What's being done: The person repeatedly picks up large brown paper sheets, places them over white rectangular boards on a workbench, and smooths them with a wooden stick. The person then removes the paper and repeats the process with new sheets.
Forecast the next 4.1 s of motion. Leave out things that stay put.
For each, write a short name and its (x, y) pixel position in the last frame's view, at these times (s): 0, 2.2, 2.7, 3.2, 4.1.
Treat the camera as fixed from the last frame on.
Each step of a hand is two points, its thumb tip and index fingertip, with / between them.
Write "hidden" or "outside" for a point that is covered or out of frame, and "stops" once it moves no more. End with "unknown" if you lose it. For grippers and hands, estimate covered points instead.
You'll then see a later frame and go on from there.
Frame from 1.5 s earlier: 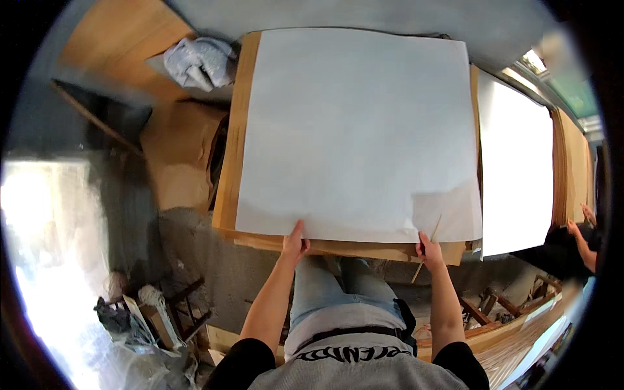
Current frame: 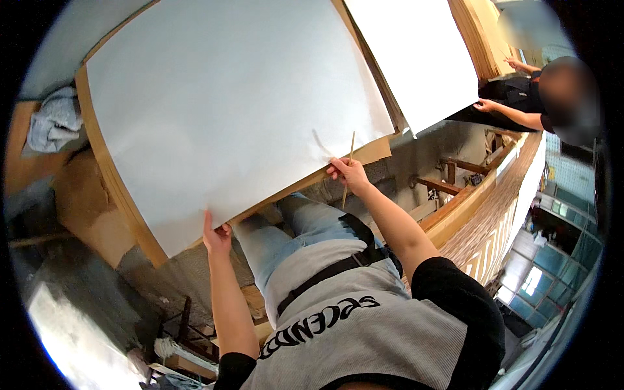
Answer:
white sheet with brown paper backing: (234, 102) (559, 299) (559, 235) (566, 253) (533, 219)
thin wooden stick: (348, 170) (508, 356) (516, 348) (529, 325) (519, 212)
right hand: (335, 160)/(333, 166) (518, 359)/(513, 360) (531, 363)/(534, 358) (538, 333)/(536, 337) (520, 214)/(516, 209)

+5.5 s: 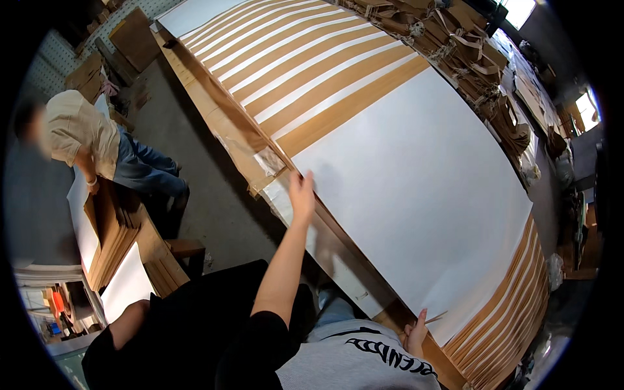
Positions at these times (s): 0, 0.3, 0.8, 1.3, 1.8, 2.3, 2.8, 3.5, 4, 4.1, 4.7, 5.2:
white sheet with brown paper backing: (419, 190) (417, 189) (414, 186) (424, 181) (418, 198) (430, 221) (435, 229) (436, 240) (432, 227) (435, 220) hidden hidden
thin wooden stick: (429, 321) (431, 319) (430, 319) (426, 316) (418, 320) (421, 319) (426, 333) (427, 345) (402, 374) (391, 367) outside outside
left hand: (311, 174)/(309, 173) (286, 157)/(287, 162) (287, 157)/(286, 162) (286, 157)/(284, 160) (286, 155)/(282, 157) (349, 242)/(354, 237) (348, 240)/(352, 236) (347, 238)/(352, 235) (339, 230)/(342, 227) (338, 230)/(341, 226) (419, 353)/(424, 349) (425, 369)/(424, 367)
right hand: (426, 310)/(414, 314) (428, 308)/(416, 312) (426, 308)/(415, 310) (424, 307)/(416, 308) (422, 308)/(412, 309) (421, 307)/(407, 311) (429, 319)/(416, 321) (433, 331)/(428, 334) (409, 355)/(409, 353) (395, 358)/(392, 356) (392, 387)/(390, 387) outside

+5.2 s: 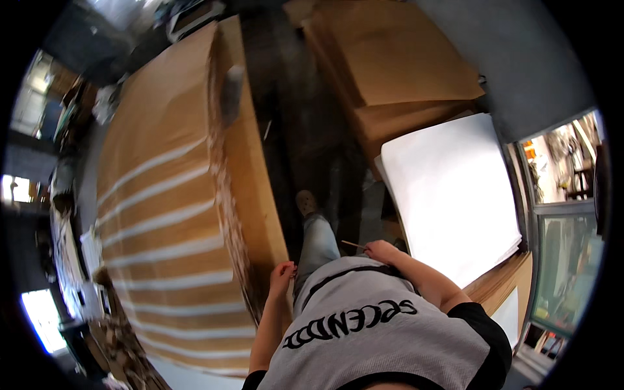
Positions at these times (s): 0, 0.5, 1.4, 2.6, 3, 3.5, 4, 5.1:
thin wooden stick: (366, 247) (345, 147) (341, 49) (354, 24) (365, 23) (356, 29) (331, 48) (368, 82)
large brown paper sheet: (400, 57) (400, 57) (400, 57) (400, 57) (395, 52) (382, 46) (383, 51) (394, 55)
left hand: (292, 266)/(293, 263) (272, 165)/(276, 165) (274, 40)/(275, 44) (331, 24)/(327, 26) (332, 22)/(328, 25) (330, 15)/(330, 21) (330, 32)/(327, 38) (331, 28)/(332, 29)
right hand: (366, 251)/(367, 249) (343, 150)/(345, 154) (343, 49)/(343, 54) (351, 25)/(355, 25) (362, 25)/(365, 25) (351, 29)/(351, 33) (320, 43)/(317, 48) (371, 77)/(365, 80)

